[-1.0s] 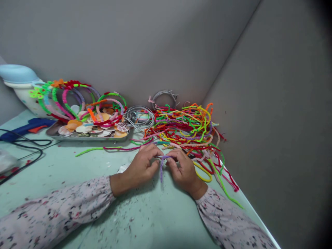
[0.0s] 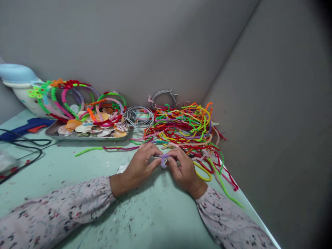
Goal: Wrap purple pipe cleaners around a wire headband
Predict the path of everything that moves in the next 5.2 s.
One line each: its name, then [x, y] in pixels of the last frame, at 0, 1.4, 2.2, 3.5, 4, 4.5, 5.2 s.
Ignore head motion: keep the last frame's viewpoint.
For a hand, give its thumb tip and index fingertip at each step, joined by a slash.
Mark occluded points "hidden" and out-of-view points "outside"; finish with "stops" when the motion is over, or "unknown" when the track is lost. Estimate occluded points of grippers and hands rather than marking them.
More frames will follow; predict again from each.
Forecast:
purple pipe cleaner: [164, 160] [163, 154] [162, 156] [165, 152] [167, 156] stops

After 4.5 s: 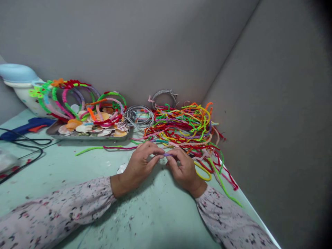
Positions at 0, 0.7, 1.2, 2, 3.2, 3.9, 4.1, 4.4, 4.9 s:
left hand: [163, 155]/[165, 153] [162, 156]/[165, 156] [162, 155]/[163, 160] [162, 154]/[161, 161] [162, 158]/[163, 158] [162, 157]/[163, 159] [163, 157]/[162, 158] [163, 158]/[161, 160] [163, 157]/[162, 156]

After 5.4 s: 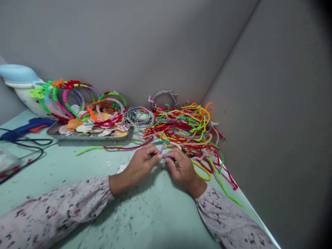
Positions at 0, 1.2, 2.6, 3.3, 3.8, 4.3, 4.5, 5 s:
left hand: [162, 155]/[159, 160] [160, 154]/[158, 159] [162, 155]/[164, 152] [162, 154]/[163, 153] [162, 154]/[163, 154] [162, 155]/[161, 159] [162, 153]/[164, 157] [162, 153]/[161, 160]

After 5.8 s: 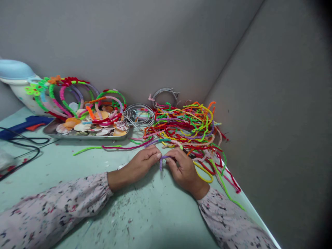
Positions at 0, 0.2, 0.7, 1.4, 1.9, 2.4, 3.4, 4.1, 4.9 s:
purple pipe cleaner: [162, 160] [163, 159] [163, 159] [164, 156] [165, 156] [165, 156] [170, 162] [160, 154] [159, 158]
wire headband with multicolored wrapping: [164, 140] [165, 140] [165, 140] [165, 140] [165, 139] [163, 140] [168, 137] [157, 138] [158, 127]
left hand: [161, 155]/[158, 164] [160, 160]/[162, 162] [163, 158]/[163, 160] [164, 157]/[161, 160] [164, 159]/[162, 163] [165, 160]/[161, 164] [167, 162]/[165, 165] [156, 152]/[155, 158] [157, 156]/[156, 161]
right hand: [169, 159]/[165, 158] [170, 159]/[166, 157] [170, 158]/[166, 157] [170, 159]/[167, 158] [170, 161]/[166, 156] [169, 161]/[165, 157] [175, 158]/[171, 160] [165, 149]/[162, 157] [164, 156]/[162, 158]

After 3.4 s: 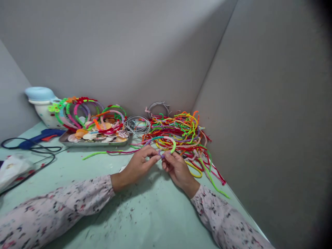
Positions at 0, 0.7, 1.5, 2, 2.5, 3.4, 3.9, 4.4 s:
purple pipe cleaner: [162, 156] [155, 153] [155, 156] [154, 158] [156, 157] [158, 155] stops
wire headband with multicolored wrapping: [160, 138] [152, 140] [153, 132] stops
left hand: [160, 156]/[159, 159] [152, 151]/[152, 156] [153, 154]/[152, 159] [151, 154]/[151, 159] [153, 154]/[153, 156] [154, 157]/[156, 155] stops
right hand: [166, 153]/[164, 156] [159, 148]/[157, 155] [158, 154]/[157, 156] [158, 156]/[156, 158] [159, 153]/[157, 156] [162, 152]/[160, 153] stops

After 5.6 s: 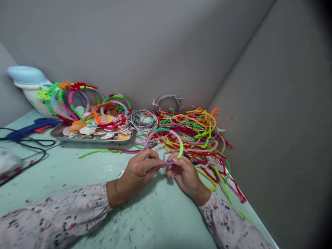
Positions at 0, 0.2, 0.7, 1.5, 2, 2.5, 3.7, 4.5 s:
left hand: [161, 164]/[167, 163] [162, 164]/[166, 163] [161, 164]/[165, 164] [162, 165]/[165, 165] [163, 165]/[165, 166] [163, 166]/[164, 170] [159, 171]/[164, 170] [162, 166]/[164, 169]

